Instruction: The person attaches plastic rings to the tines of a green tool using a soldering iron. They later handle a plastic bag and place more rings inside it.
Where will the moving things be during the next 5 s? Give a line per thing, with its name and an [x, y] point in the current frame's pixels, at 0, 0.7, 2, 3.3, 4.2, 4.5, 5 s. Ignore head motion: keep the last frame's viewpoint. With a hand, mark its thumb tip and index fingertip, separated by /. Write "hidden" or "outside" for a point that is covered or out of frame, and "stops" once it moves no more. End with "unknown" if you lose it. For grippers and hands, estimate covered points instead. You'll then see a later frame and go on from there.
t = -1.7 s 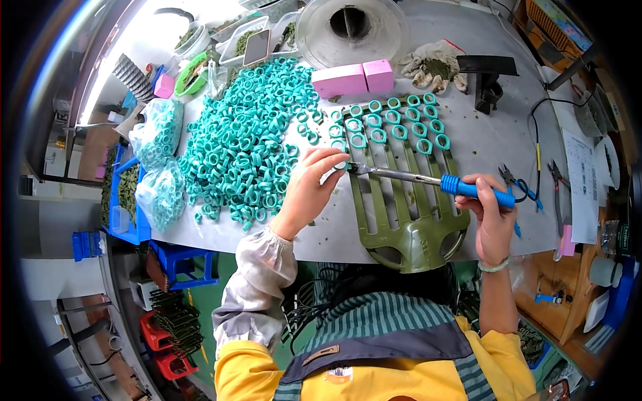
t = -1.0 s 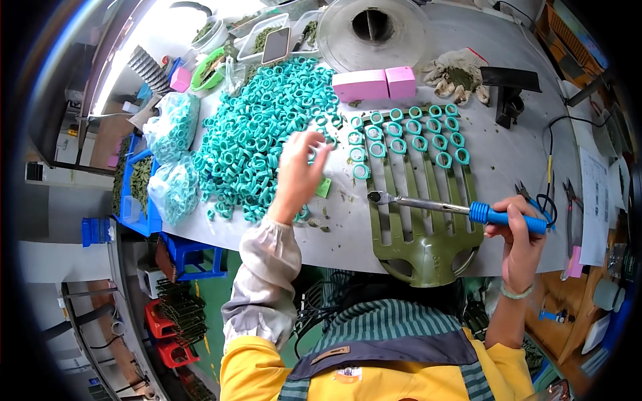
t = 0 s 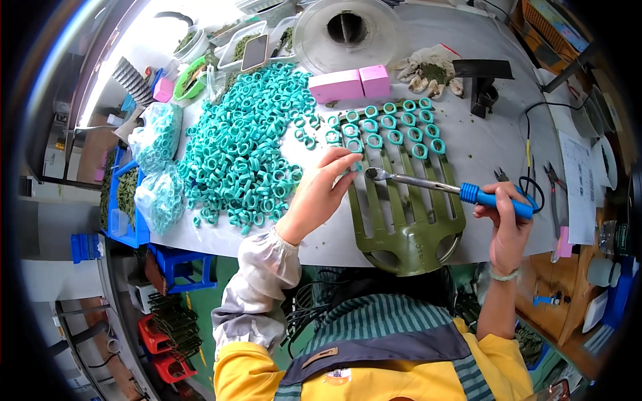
blue-handled soldering iron: [453, 189] [463, 199] [469, 204] [466, 186] [480, 206] stops
teal plastic ring: hidden hidden [295, 165] [382, 160] stops
teal plastic ring: hidden hidden hidden hidden [283, 167] [360, 163] [394, 158]
left hand: [354, 176]/[361, 158] [325, 159]/[328, 149] [299, 170]/[298, 157] [376, 167]/[386, 151] [287, 174]/[293, 163] [355, 172]/[365, 157] [392, 168]/[402, 152]
right hand: [502, 191]/[488, 192] [513, 192]/[500, 199] [525, 201]/[511, 204] [507, 191]/[495, 192] [532, 209]/[519, 209] [535, 218]/[521, 216] [525, 219]/[512, 216]

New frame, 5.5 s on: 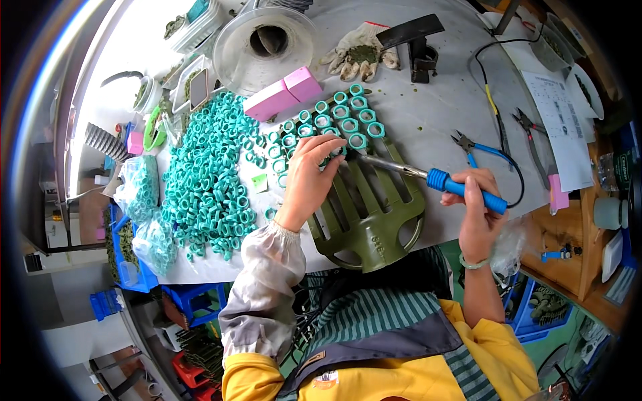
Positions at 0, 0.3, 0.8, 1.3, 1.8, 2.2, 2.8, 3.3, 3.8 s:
blue-handled soldering iron: [425, 175] [441, 187] [429, 193] [410, 196] [394, 195] [371, 194] [393, 207] [403, 201] [414, 195]
teal plastic ring: [271, 214] [271, 212] [271, 209] [272, 208] [280, 209] [295, 198] [290, 197] stops
left hand: [340, 161]/[344, 143] [315, 157]/[316, 138] [268, 214]/[273, 199] [275, 211]/[275, 201] [287, 215]/[286, 196] [298, 205]/[298, 188] [252, 215]/[244, 209] [246, 210]/[252, 193] [268, 211]/[269, 194]
right hand: [471, 182]/[460, 181] [495, 188]/[481, 189] [491, 184]/[474, 187] [471, 183]/[455, 188] [451, 181]/[435, 186] [418, 183]/[408, 186] [449, 185]/[435, 191] [463, 180]/[448, 190] [475, 178]/[460, 185]

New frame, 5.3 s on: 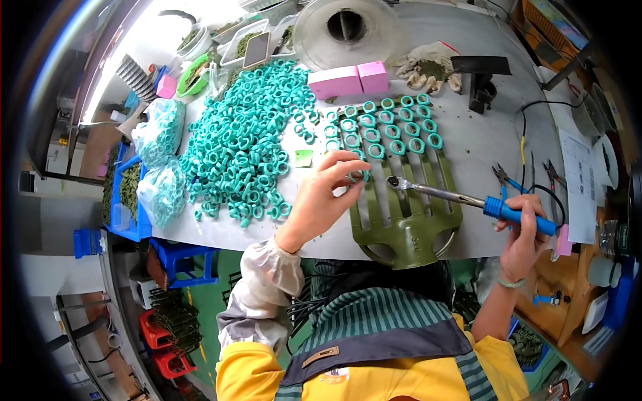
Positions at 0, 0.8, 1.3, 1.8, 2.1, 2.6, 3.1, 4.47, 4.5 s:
blue-handled soldering iron: [478, 203] [481, 211] [480, 213] [490, 209] [487, 199] [499, 209] [496, 215] [509, 205] [510, 205]
teal plastic ring: [359, 175] [381, 168] stops
teal plastic ring: hidden hidden [299, 178] [342, 179] [401, 167] stops
teal plastic ring: hidden hidden hidden hidden hidden hidden [291, 199] [410, 166] [414, 166]
left hand: [361, 186]/[370, 169] [291, 171]/[282, 171] [295, 184]/[294, 184] [342, 190]/[348, 171] [394, 179]/[403, 161] [392, 174]/[398, 156] [287, 209]/[294, 191] [404, 180]/[414, 159] [407, 179]/[419, 158]
right hand: [526, 205]/[513, 207] [531, 208]/[519, 214] [535, 210]/[521, 217] [542, 210]/[528, 215] [533, 204]/[518, 206] [546, 211]/[535, 217] [549, 217]/[537, 220] [554, 213]/[541, 214] [553, 213]/[540, 213]

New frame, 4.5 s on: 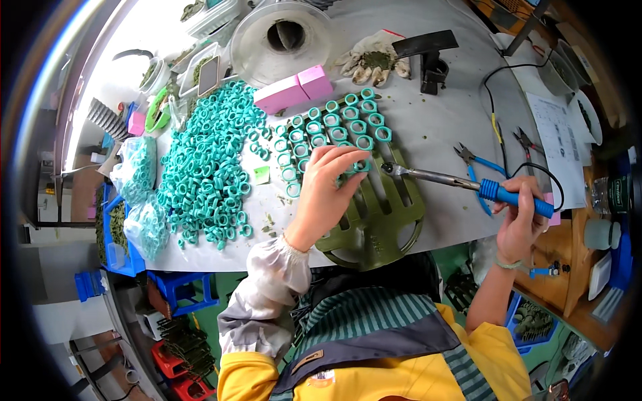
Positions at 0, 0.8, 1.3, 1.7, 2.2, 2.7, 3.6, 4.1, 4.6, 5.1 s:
blue-handled soldering iron: [473, 185] [487, 196] [482, 199] [493, 192] [476, 175] [491, 200] [476, 203] [422, 207] [383, 202] [410, 216]
teal plastic ring: hidden hidden [246, 229] [327, 183] [391, 151] stops
teal plastic ring: hidden hidden hidden hidden hidden hidden [248, 176] [275, 210] [304, 206] [302, 205]
left hand: [359, 179]/[365, 156] [300, 180]/[298, 166] [248, 233]/[246, 222] [323, 195]/[328, 177] [386, 161]/[393, 143] [255, 184]/[255, 179] [249, 174]/[247, 167] [278, 219]/[278, 201] [302, 215]/[305, 200] [249, 198]/[246, 193]
right hand: [524, 186]/[509, 189] [543, 194]/[530, 200] [540, 195]/[527, 200] [546, 193]/[533, 197] [522, 180]/[510, 180] [547, 197]/[535, 203] [540, 196]/[525, 204] [482, 191]/[467, 200] [432, 186]/[420, 194] [468, 194]/[456, 205]

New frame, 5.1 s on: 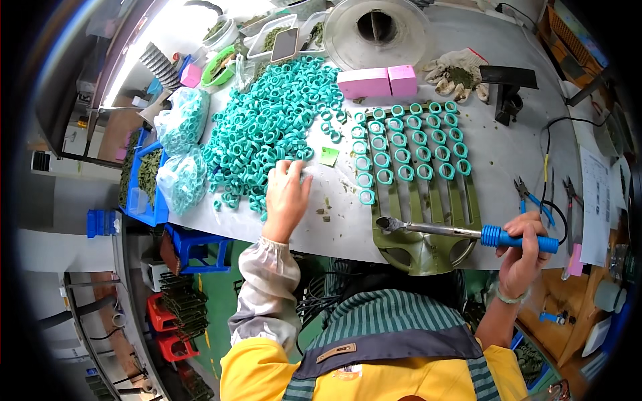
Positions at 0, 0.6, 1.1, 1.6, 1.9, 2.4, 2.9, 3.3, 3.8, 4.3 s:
blue-handled soldering iron: [473, 234] [481, 240] [486, 236] [489, 228] [481, 220] [492, 233] [494, 236] [508, 230] [494, 217] [505, 237]
teal plastic ring: hidden [302, 185] [305, 194] [354, 203] [390, 194] stops
teal plastic ring: hidden hidden hidden hidden hidden hidden [316, 173] [379, 200] [410, 193] [408, 190]
left hand: [312, 175]/[309, 169] [306, 187]/[302, 176] [311, 197]/[307, 183] [351, 212]/[358, 195] [386, 204]/[396, 187] [351, 180]/[354, 167] [317, 177]/[312, 176] [375, 206]/[387, 188] [404, 200]/[416, 185] [296, 163]/[290, 155]
right hand: [527, 227]/[515, 234] [537, 235]/[524, 242] [543, 231]/[529, 238] [542, 228]/[528, 234] [530, 219]/[516, 224] [541, 229]/[530, 237] [547, 233]/[534, 240] [557, 233]/[545, 240] [541, 219]/[529, 223] [555, 233]/[544, 242]

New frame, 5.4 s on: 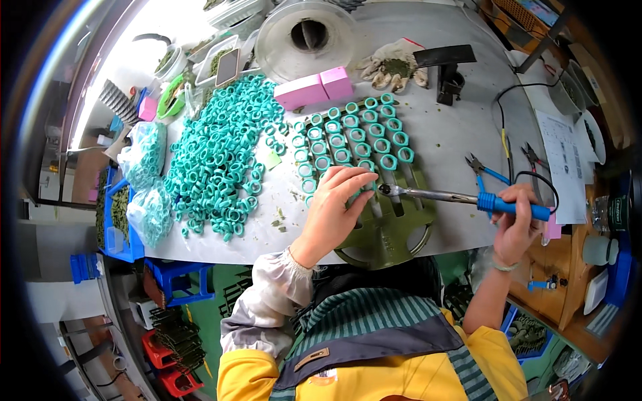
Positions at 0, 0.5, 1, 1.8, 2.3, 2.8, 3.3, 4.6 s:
blue-handled soldering iron: [470, 199] [482, 206] [481, 215] [494, 210] [485, 197] [505, 210] [506, 213] [506, 216]
teal plastic ring: hidden hidden [248, 192] [323, 184] [396, 182] stops
teal plastic ring: hidden hidden hidden [270, 192] [270, 192] [270, 192] [288, 174] [410, 173]
left hand: [368, 195]/[375, 177] [377, 195]/[383, 174] [257, 194]/[247, 187] [321, 193]/[325, 173] [392, 192]/[401, 174] [368, 182]/[379, 162] [296, 184]/[297, 165] [285, 151]/[281, 144]
right hand: [521, 193]/[507, 201] [532, 198]/[522, 206] [536, 205]/[524, 213] [548, 206]/[535, 210] [532, 195]/[520, 200] [553, 205]/[542, 212] [557, 210]/[546, 216] [558, 211]/[545, 218]

